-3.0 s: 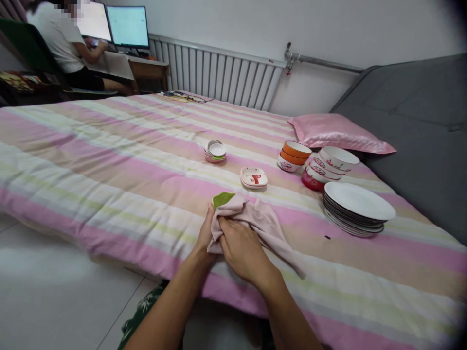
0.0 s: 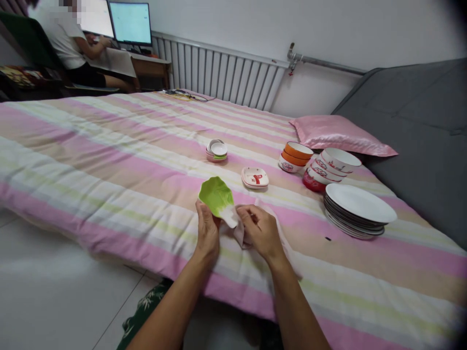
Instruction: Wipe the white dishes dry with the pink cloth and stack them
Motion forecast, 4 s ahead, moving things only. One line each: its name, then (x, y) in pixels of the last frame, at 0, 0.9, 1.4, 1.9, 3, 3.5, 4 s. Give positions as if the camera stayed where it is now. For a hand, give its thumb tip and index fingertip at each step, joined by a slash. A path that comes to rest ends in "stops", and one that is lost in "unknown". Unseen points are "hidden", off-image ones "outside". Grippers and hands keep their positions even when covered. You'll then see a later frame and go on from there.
green and white leaf-shaped dish: (218, 199) (220, 200) (219, 200) (225, 202) (239, 211) (246, 222) (242, 221)
pink cloth: (259, 231) (264, 222) (256, 225) (264, 226) (262, 223) (271, 230) (268, 225)
left hand: (201, 202)/(209, 191) (199, 203)/(210, 189) (199, 203)/(217, 190) (209, 206)/(221, 196) (241, 225)/(232, 195) (239, 219)/(243, 207) (238, 220)/(241, 214)
right hand: (240, 212)/(236, 213) (269, 203)/(267, 206) (240, 215)/(242, 205) (239, 214)/(237, 220) (256, 211)/(252, 209) (267, 206)/(263, 203) (265, 206)/(258, 200)

